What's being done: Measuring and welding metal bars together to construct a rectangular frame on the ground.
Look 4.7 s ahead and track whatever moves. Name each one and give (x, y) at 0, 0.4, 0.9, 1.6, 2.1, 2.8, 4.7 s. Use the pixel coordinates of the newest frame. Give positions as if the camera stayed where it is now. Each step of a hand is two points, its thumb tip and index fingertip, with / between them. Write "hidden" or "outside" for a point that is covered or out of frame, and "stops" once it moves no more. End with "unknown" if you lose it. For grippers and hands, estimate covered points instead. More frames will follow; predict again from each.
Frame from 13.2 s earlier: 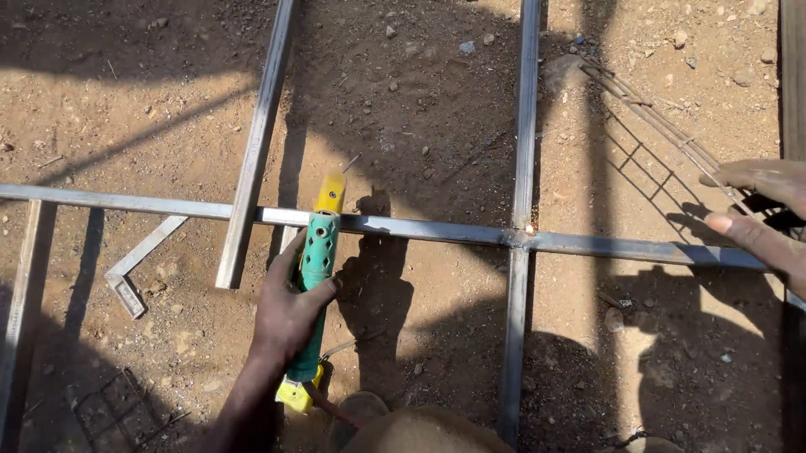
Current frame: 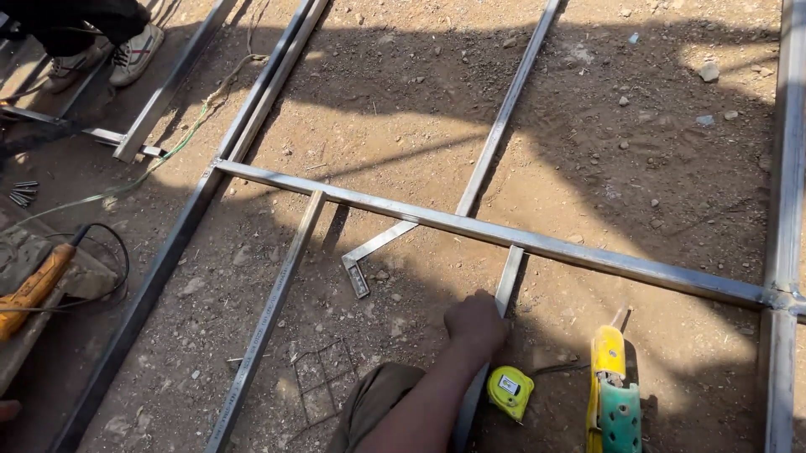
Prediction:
green and yellow electrode holder: hidden (677, 358) (677, 310) (678, 234) (706, 266) stops
yellow tape measure: (509, 391) (537, 406) (370, 358) (355, 385) (463, 316) (586, 422) (557, 283)
left hand: (509, 325)/(484, 309) (526, 406)/(542, 372) (391, 353)/(382, 342) (366, 371)/(353, 369) (429, 293)/(457, 299) (562, 422)/(552, 395) (246, 326)/(251, 320)

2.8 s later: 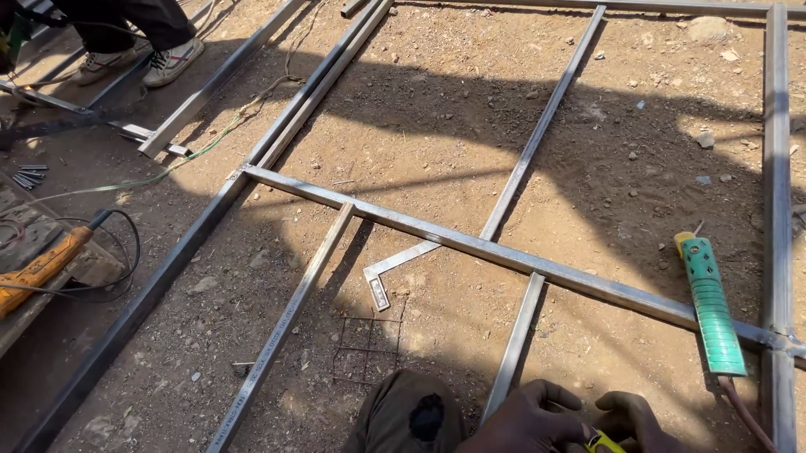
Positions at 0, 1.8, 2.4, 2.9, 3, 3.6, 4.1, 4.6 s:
yellow tape measure: (602, 443) (570, 311) (562, 279) (579, 294) (579, 296) (582, 291) (580, 288) (584, 274)
short square steel bar: (513, 352) (513, 352) (518, 347) (522, 349) (522, 349) (516, 341) (524, 335) (522, 327)
left hand: (590, 431)/(577, 408) (282, 316)/(284, 312) (522, 311)/(525, 307) (532, 369)/(503, 354) (530, 384)/(502, 351) (521, 364)/(497, 352) (517, 359)/(504, 358) (519, 362)/(494, 348)
right hand: (598, 433)/(599, 397) (560, 313)/(573, 326) (553, 277)/(555, 287) (560, 284)/(572, 295) (561, 287)/(572, 292) (566, 285)/(578, 290) (559, 284)/(565, 295) (563, 272)/(574, 276)

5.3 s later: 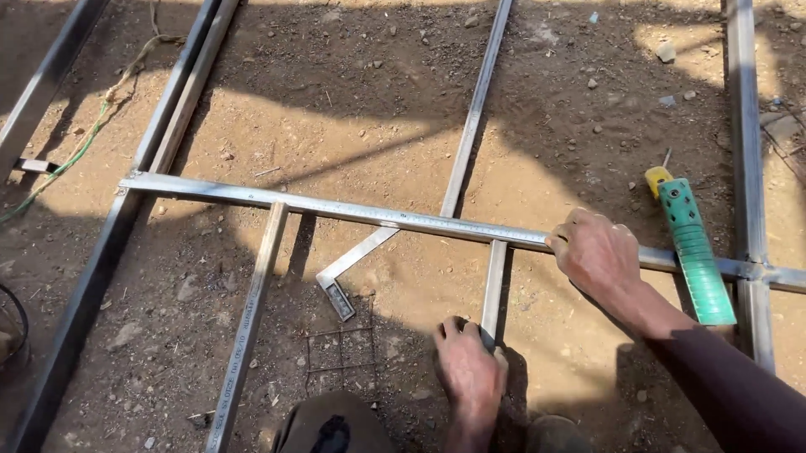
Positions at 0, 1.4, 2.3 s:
yellow tape measure: (564, 242) (567, 244) (565, 329)
left hand: (495, 352)/(473, 335) (482, 353)/(486, 342) (474, 353)/(483, 346)
right hand: (544, 235)/(564, 241) (547, 234)/(569, 239) (526, 305)/(532, 311)

